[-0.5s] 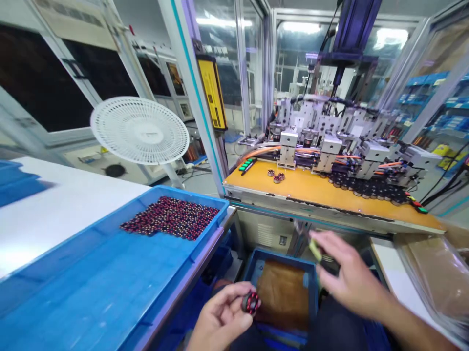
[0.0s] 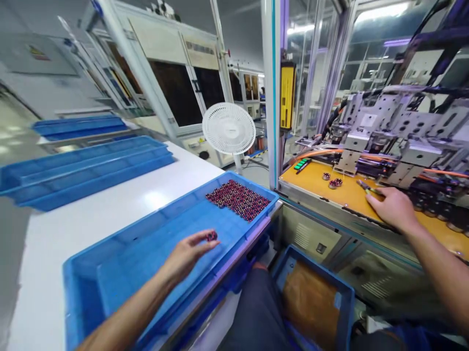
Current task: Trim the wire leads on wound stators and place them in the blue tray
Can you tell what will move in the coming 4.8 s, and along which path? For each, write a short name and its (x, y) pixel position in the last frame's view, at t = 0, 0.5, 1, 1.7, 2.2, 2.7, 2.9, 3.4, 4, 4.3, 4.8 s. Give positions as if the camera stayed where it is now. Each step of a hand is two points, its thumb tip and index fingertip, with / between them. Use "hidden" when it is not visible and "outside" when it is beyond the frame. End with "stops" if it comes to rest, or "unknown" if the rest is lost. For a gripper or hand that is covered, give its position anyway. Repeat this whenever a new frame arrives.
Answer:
stator with red windings: (211, 236) (221, 209) hidden hidden hidden hidden hidden hidden hidden hidden hidden
stator with red windings: (333, 184) (333, 184) (333, 184) (321, 185) (324, 226) (324, 289) (321, 289) (337, 312) (342, 326) (349, 347) outside
left hand: (222, 237)/(216, 231) (228, 208)/(224, 205) (237, 200)/(230, 193) (334, 180)/(328, 174) (336, 240)/(317, 209) (321, 300)/(319, 268) (327, 301)/(317, 256) (337, 323)/(332, 278) (343, 342)/(344, 307) outside/(367, 344) outside
right hand: (368, 195)/(374, 193) (368, 195)/(374, 192) (368, 196)/(372, 193) (367, 198)/(371, 194) (378, 193)/(381, 186) (370, 344)/outside outside (357, 323)/(358, 329) (370, 342)/outside outside outside

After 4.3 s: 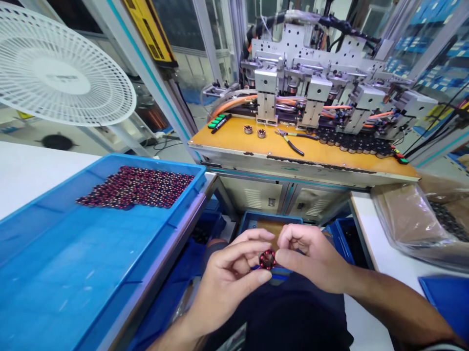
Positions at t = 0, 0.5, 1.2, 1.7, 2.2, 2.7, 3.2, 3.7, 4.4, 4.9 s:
stator with red windings: (267, 259) (272, 267) (279, 278) (275, 274) (270, 281) (268, 285) (267, 288) (268, 288) (274, 271) (271, 293)
left hand: (271, 273)/(273, 251) (269, 282)/(272, 258) (278, 296)/(286, 267) (276, 290)/(278, 266) (265, 302)/(272, 266) (266, 316)/(273, 272) (258, 316)/(274, 278) (261, 319)/(274, 280) (268, 285)/(273, 266) (215, 336)/(234, 297)
right hand: (270, 260)/(284, 258) (280, 263)/(293, 263) (263, 265)/(272, 264) (281, 262)/(282, 266) (280, 274)/(282, 283) (279, 278)/(281, 288) (290, 291)/(279, 288) (285, 294)/(278, 292) (290, 276)/(282, 285) (284, 290)/(281, 297)

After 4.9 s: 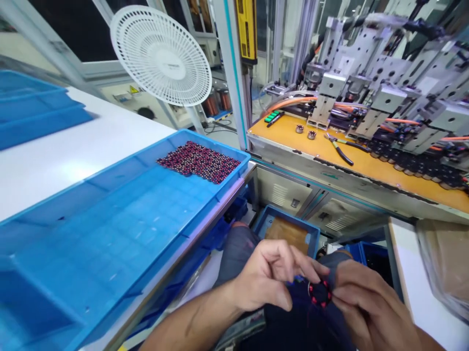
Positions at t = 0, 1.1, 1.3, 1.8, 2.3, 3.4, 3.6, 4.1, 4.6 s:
stator with red windings: (320, 292) (312, 278) (319, 261) (318, 274) (309, 279) (317, 263) (321, 263) (324, 270) (321, 261)
left hand: (287, 309)/(292, 282) (311, 283)/(314, 278) (314, 288)/(312, 267) (312, 286)/(320, 274) (292, 260)/(315, 271) (306, 270)/(317, 260) (305, 265)/(325, 253) (319, 280)/(327, 263) (319, 275)/(314, 256)
right hand: (342, 295)/(337, 300) (334, 289)/(325, 294) (342, 268)/(333, 270) (346, 286)/(337, 290) (334, 281)/(330, 288) (338, 285)/(326, 283) (341, 286)/(328, 285) (346, 289)/(335, 287) (348, 272)/(338, 277)

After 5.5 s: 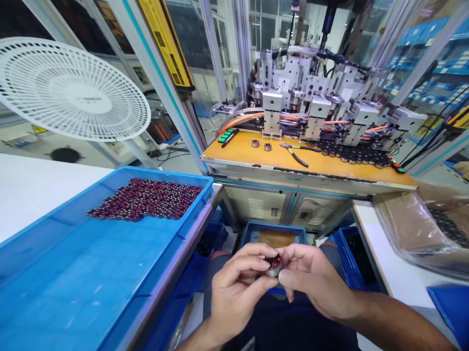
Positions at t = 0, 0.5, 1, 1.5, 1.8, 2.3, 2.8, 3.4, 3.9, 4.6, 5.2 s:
green and black cutting pliers: (296, 154) (296, 154) (296, 154) (296, 154) (296, 154) (296, 154) (293, 153) (299, 272) (295, 278) (296, 278) (302, 285)
stator with red windings: (273, 264) (289, 253) (287, 257) (279, 259) (292, 261) (266, 256) (238, 250) (255, 250) (258, 251) (259, 252) (260, 257)
left hand: (275, 278)/(268, 270) (242, 243)/(239, 230) (288, 269)/(292, 249) (279, 268)/(283, 255) (281, 273)/(296, 258) (263, 271)/(272, 264) (236, 262)/(241, 255) (252, 263)/(259, 256) (254, 265)/(263, 257) (256, 266)/(265, 258) (256, 272)/(237, 264)
right hand: (279, 277)/(278, 275) (294, 256)/(292, 250) (296, 275)/(291, 249) (316, 255)/(316, 257) (301, 288)/(298, 284) (290, 194)/(292, 201) (289, 163)/(299, 156) (303, 293)/(291, 261) (303, 305)/(283, 262) (299, 300)/(277, 268) (316, 326)/(286, 272)

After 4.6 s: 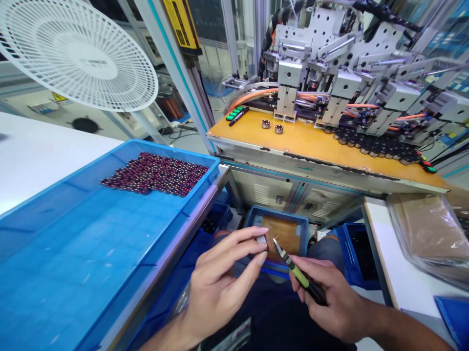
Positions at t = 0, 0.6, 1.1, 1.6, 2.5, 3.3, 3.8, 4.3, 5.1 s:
green and black cutting pliers: (299, 275) (306, 286) (298, 286) (299, 282) (301, 262) (310, 132) (311, 134) (303, 134) (305, 135)
stator with red windings: (262, 243) (262, 250) (261, 253) (262, 253) (255, 250) (123, 215) (143, 196) hidden hidden
stator with copper windings: (265, 124) (265, 124) (265, 124) (265, 124) (265, 124) (265, 124) (265, 124) (265, 124) (250, 206)
left hand: (257, 257)/(267, 252) (256, 264)/(235, 257) (253, 269)/(238, 256) (254, 266)/(242, 249) (251, 265)/(249, 249) (125, 207)/(126, 206) (152, 191)/(145, 188) (218, 141)/(210, 129) (267, 209)/(243, 168)
right hand: (300, 296)/(280, 262) (318, 332)/(290, 269) (309, 333)/(284, 269) (306, 329)/(284, 267) (298, 291)/(280, 266) (307, 136)/(312, 133) (307, 136)/(311, 133) (304, 140)/(308, 136) (305, 143)/(303, 131)

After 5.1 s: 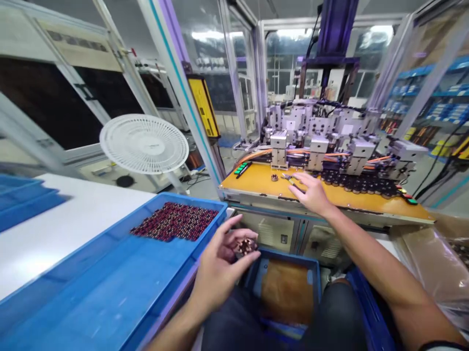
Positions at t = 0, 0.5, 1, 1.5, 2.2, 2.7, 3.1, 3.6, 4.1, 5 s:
stator with copper windings: (246, 247) (265, 291) (264, 305) (273, 305) (276, 315) (287, 338) (276, 323) (279, 328) (274, 329) (270, 335)
left hand: (258, 248)/(241, 216) (271, 300)/(250, 250) (260, 311)/(242, 269) (267, 315)/(257, 270) (274, 327)/(278, 299) outside/(292, 324) (273, 339)/(280, 305) (279, 341)/(282, 312) (272, 350)/(280, 307) outside/(277, 324)
right hand: (290, 190)/(288, 181) (300, 331)/outside (264, 309)/(275, 310) (281, 297)/(287, 309) (288, 319)/(298, 320) (294, 324)/(291, 303) (278, 301)/(293, 310) (288, 317)/(287, 326) (281, 322)/(284, 338) (292, 342)/(275, 339)

